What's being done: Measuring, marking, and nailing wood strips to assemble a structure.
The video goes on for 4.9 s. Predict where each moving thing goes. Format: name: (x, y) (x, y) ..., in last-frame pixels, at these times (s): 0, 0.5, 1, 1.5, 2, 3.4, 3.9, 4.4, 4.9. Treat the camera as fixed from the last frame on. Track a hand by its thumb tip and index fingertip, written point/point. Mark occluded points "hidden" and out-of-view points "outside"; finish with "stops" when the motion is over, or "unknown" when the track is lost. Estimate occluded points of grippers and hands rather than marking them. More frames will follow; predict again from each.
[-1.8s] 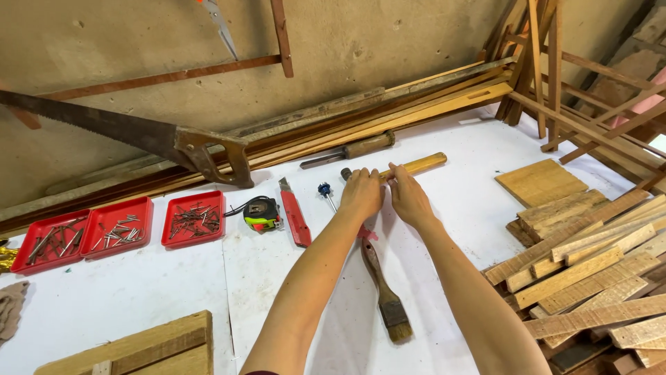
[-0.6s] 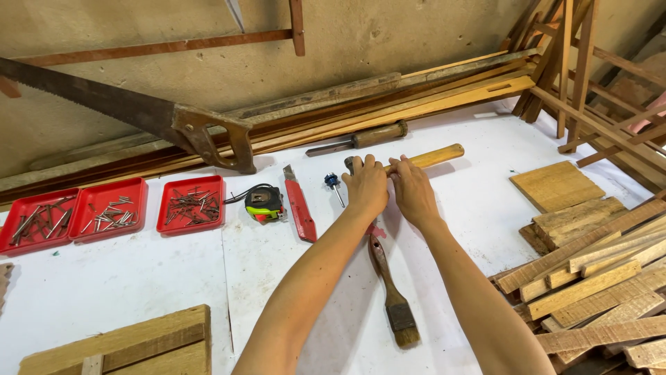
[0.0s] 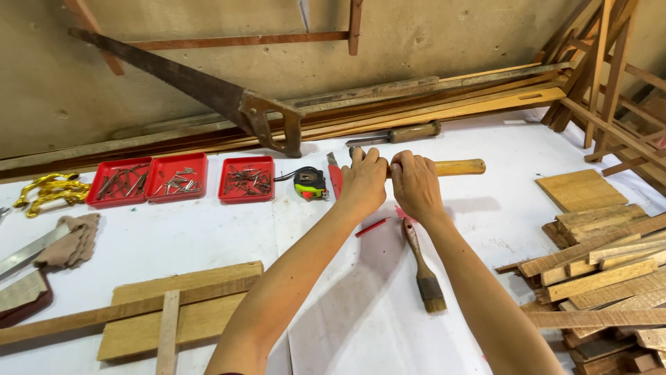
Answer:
claw hammer with wooden handle: (414, 168) (365, 216) (267, 270) (187, 332) (128, 347) (118, 346) (127, 344) stops
left hand: (378, 182)/(382, 175) (319, 223)/(324, 211) (222, 278)/(177, 243) (128, 311)/(130, 308) (78, 309)/(92, 310) (142, 323)/(143, 292) (148, 325)/(143, 298) (146, 328)/(143, 298) (148, 321)/(142, 301)
right hand: (395, 165)/(396, 163) (333, 199)/(339, 198) (234, 246)/(243, 241) (151, 290)/(168, 280) (125, 311)/(136, 304) (165, 304)/(164, 298) (164, 301)/(164, 296) (166, 302)/(166, 295) (168, 301)/(170, 296)

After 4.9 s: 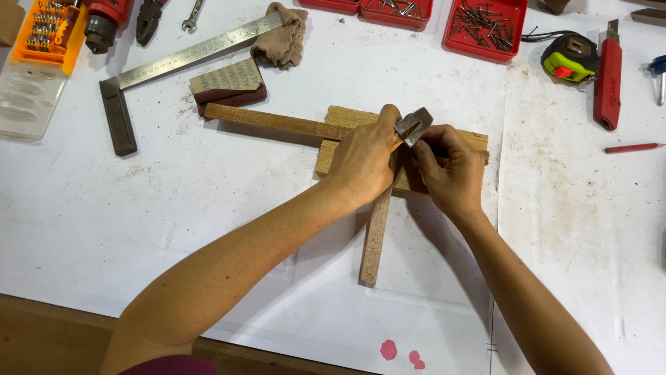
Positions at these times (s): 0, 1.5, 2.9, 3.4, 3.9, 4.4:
claw hammer with wooden handle: (364, 172) (364, 174) (350, 169) (329, 182) (346, 183) (347, 179)
left hand: (386, 154)/(391, 130) (382, 160)/(390, 132) (393, 156)/(384, 132) (401, 155)/(381, 153) (398, 153)/(383, 150) (392, 150)/(377, 149)

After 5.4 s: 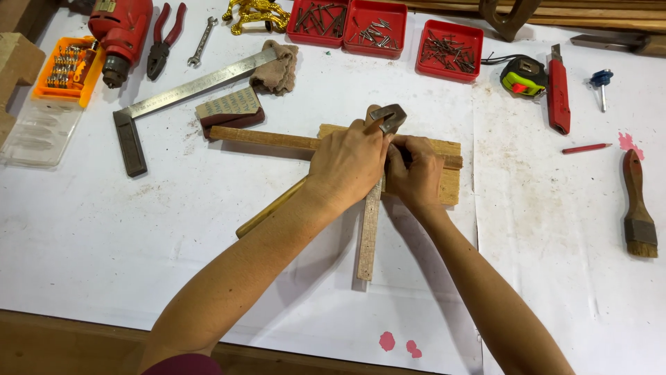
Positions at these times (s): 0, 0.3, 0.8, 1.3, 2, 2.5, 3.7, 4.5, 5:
claw hammer with wooden handle: (328, 169) (330, 168) (337, 173) (337, 177) (338, 178) (336, 179) (332, 187) (334, 185) (335, 182)
short pale wood strip: (370, 214) (370, 214) (370, 214) (371, 214) (353, 208) (353, 208) (363, 208) stops
left hand: (387, 140)/(370, 147) (389, 138)/(371, 149) (379, 153)/(369, 137) (376, 173)/(358, 146) (369, 165)/(361, 155) (371, 166)/(360, 154) (367, 144)/(358, 139) (364, 154)/(354, 139) (363, 152)/(352, 137)

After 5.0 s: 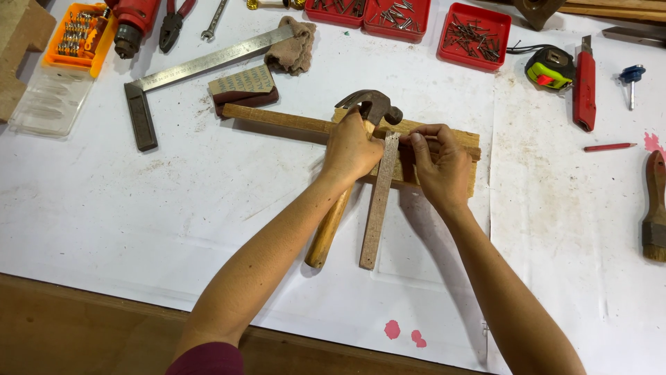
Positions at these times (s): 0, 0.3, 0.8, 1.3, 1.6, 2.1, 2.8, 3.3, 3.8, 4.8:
left hand: (378, 143)/(367, 127) (377, 141)/(366, 125) (369, 134)/(365, 119) (371, 135)/(364, 122) (372, 132)/(366, 130) (377, 156)/(368, 140) (372, 159)/(366, 139) (395, 130)/(382, 136) (399, 131)/(379, 142) (394, 129)/(378, 135)
right hand: (414, 136)/(413, 134) (411, 134)/(411, 130) (400, 129)/(401, 125) (399, 130)/(400, 125) (397, 131)/(398, 129) (398, 132)/(399, 130) (397, 133)/(399, 131) (397, 135)/(398, 131) stops

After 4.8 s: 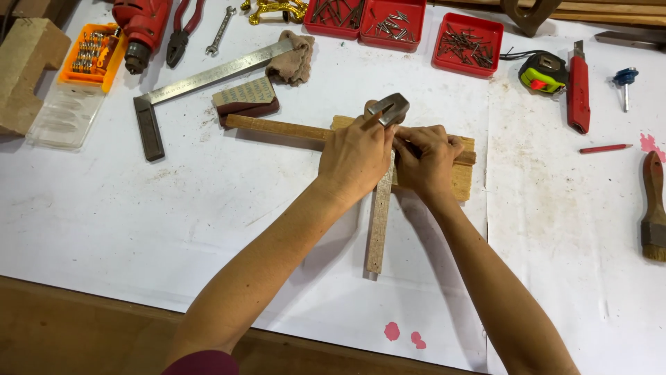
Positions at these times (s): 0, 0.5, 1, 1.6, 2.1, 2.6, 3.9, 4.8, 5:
claw hammer with wooden handle: (350, 162) (348, 159) (349, 164) (343, 167) (338, 163) (340, 162) (334, 165) (345, 163) (350, 162)
left hand: (392, 130)/(377, 137) (392, 125)/(378, 132) (388, 133)/(374, 147) (382, 136)/(373, 140) (358, 141)/(358, 121) (371, 141)/(363, 137) (391, 134)/(377, 143) (387, 132)/(377, 143) (389, 128)/(378, 124)
right hand: (394, 141)/(395, 133) (396, 141)/(393, 134) (394, 142)/(395, 134) (390, 143)/(394, 136) (399, 154)/(391, 135) (402, 152)/(394, 133) (397, 141)/(399, 135) (397, 139)/(397, 132) (404, 135)/(401, 126)

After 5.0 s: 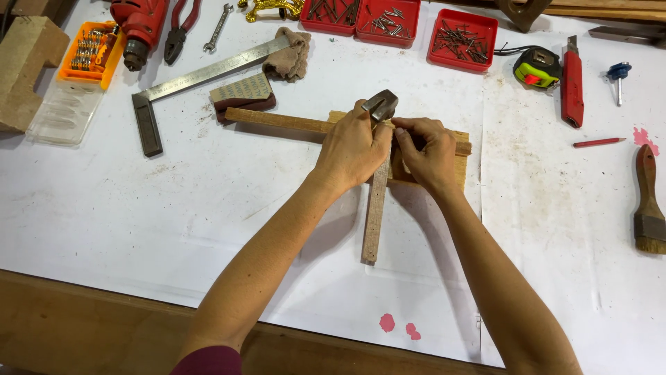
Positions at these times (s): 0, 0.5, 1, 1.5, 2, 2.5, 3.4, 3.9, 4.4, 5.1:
claw hammer with wooden handle: (346, 156) (383, 150) (478, 162) (578, 169) outside outside outside stops
left hand: (384, 123)/(373, 120) (428, 132)/(414, 107) (557, 156)/(549, 126) outside outside outside outside outside (520, 163)/(537, 138) (412, 209)/(418, 184)
right hand: (399, 131)/(396, 122) (434, 134)/(435, 118) (574, 168)/(562, 154) outside outside outside outside outside (535, 161)/(549, 132) (422, 210)/(426, 179)

